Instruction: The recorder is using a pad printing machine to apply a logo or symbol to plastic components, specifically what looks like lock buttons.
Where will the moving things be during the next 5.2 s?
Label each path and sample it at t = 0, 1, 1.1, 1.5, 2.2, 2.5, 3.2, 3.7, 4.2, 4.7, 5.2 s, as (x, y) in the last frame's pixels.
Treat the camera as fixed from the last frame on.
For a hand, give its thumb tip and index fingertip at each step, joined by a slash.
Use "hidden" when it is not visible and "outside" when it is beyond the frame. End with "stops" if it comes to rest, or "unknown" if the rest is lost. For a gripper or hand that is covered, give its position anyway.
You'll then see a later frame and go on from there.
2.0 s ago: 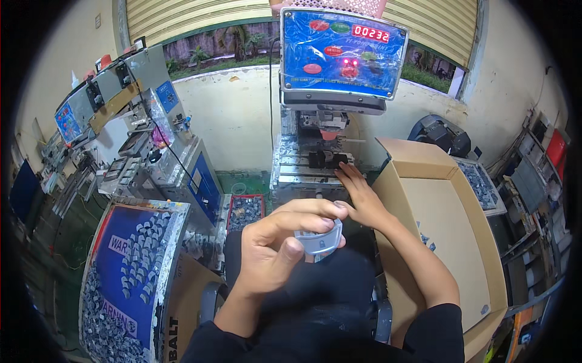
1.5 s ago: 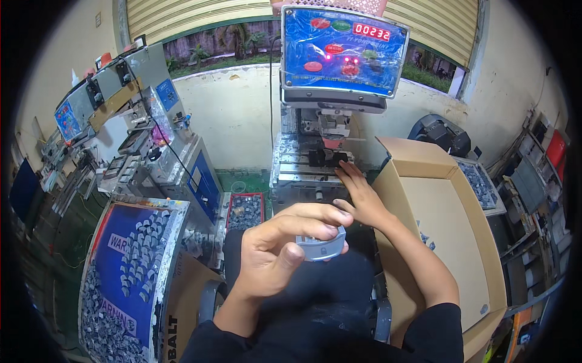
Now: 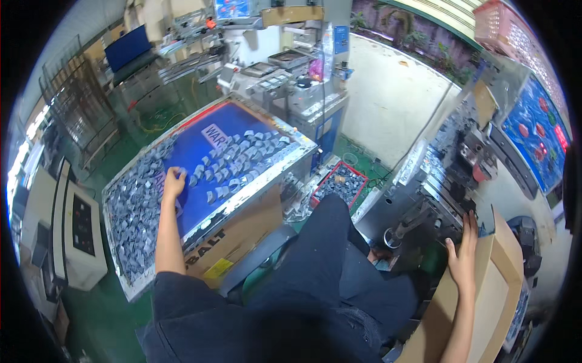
gray plastic lock button: (181, 172) (206, 180) stops
gray plastic lock button: (491, 201) (491, 201) (491, 201) (486, 193) (518, 210) (508, 216) (499, 222) (495, 225) (502, 224) (484, 213) (478, 222)
gray plastic lock button: hidden hidden hidden (496, 278) (477, 229) (482, 230) (484, 230) (492, 230) (475, 194) (470, 191) hidden
left hand: (186, 171)/(179, 167) (406, 164)/(409, 153) (432, 180)/(435, 168) (460, 198)/(463, 181) (457, 223)/(483, 209) (457, 230)/(476, 214) (455, 233)/(473, 222) (451, 238)/(470, 228) (447, 242)/(463, 224) (428, 244)/(452, 215) (429, 250)/(445, 224)
right hand: (453, 240)/(469, 214) (463, 303)/(467, 297) (466, 301)/(470, 296) (488, 287)/(495, 281) (479, 232)/(474, 225) (480, 237)/(477, 229) (482, 238)/(479, 230) (478, 231)/(478, 229) (461, 199)/(466, 193) (458, 202)/(465, 192) (441, 220)/(469, 195)

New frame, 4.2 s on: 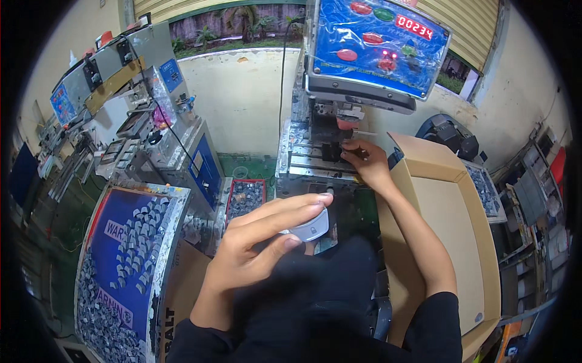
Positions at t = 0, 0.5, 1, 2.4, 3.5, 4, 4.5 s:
gray plastic lock button: (310, 228) (288, 226) (283, 239) (322, 241) (359, 172) (363, 152) (348, 146)
gray plastic lock button: (346, 148) (340, 148) hidden (345, 150) (345, 150) (350, 147) (331, 138)
left hand: (306, 239)/(321, 206) (289, 250)/(290, 214) (284, 262)/(279, 233) (313, 267)/(297, 241) (331, 170)/(330, 159) (342, 154)/(335, 139) (331, 141)/(325, 134)
right hand: (345, 154)/(347, 146) (344, 159)/(346, 145) (336, 185)/(349, 147) (336, 213)/(347, 166) (355, 183)/(356, 165) (354, 159)/(358, 144) (340, 154)/(341, 143)

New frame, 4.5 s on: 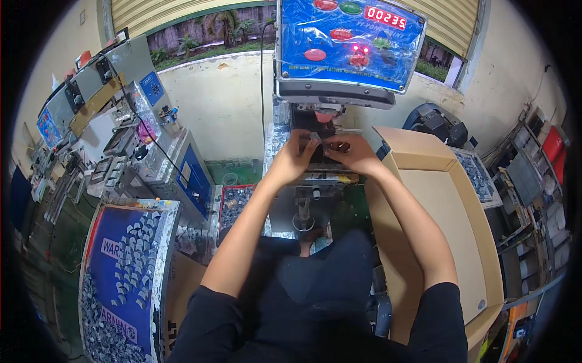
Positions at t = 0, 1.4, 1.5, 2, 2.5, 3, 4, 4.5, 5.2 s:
gray plastic lock button: (315, 139) (305, 139) (316, 136) (316, 137) (313, 136) (289, 128) (338, 242) (335, 217) (343, 144)
left hand: (315, 141)/(309, 135) (306, 137)/(302, 130) (314, 140)/(306, 135) (314, 137)/(307, 131) (313, 136)/(305, 131) (294, 131)/(285, 124) (327, 249)/(332, 211) (314, 224)/(333, 191) (327, 158)/(318, 141)

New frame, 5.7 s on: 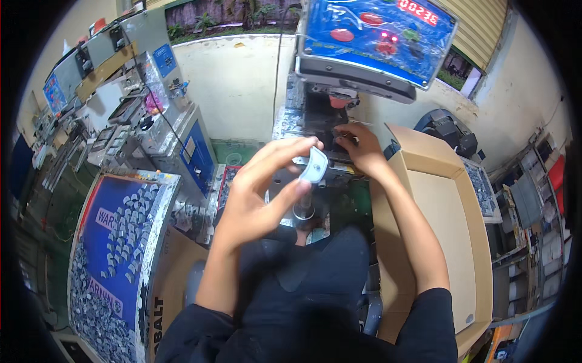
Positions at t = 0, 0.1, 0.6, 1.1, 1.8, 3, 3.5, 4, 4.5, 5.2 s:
gray plastic lock button: (315, 167) (306, 189) (304, 218) (298, 225) (302, 175) (334, 133) (288, 204) (242, 255) (244, 260) (244, 255)
gray plastic lock button: (337, 134) (336, 135) (335, 138) (334, 139) (334, 139) (359, 143) (309, 206) (272, 258) (271, 266) (270, 253)
left hand: (308, 182)/(311, 142) (296, 205)/(308, 155) (294, 238)/(319, 187) (286, 245)/(314, 193) (292, 188)/(303, 159) (333, 142)/(328, 121) (284, 221)/(292, 168) (239, 283)/(239, 217) (246, 289)/(242, 227) (248, 278)/(239, 237)
right hand: (339, 141)/(338, 129) (337, 141)/(337, 130) (338, 142)/(339, 131) (338, 156)/(345, 136) (333, 190)/(333, 165) (361, 153)/(363, 134) (305, 225)/(315, 184) (264, 274)/(272, 234) (265, 281)/(271, 242) (272, 265)/(264, 230)

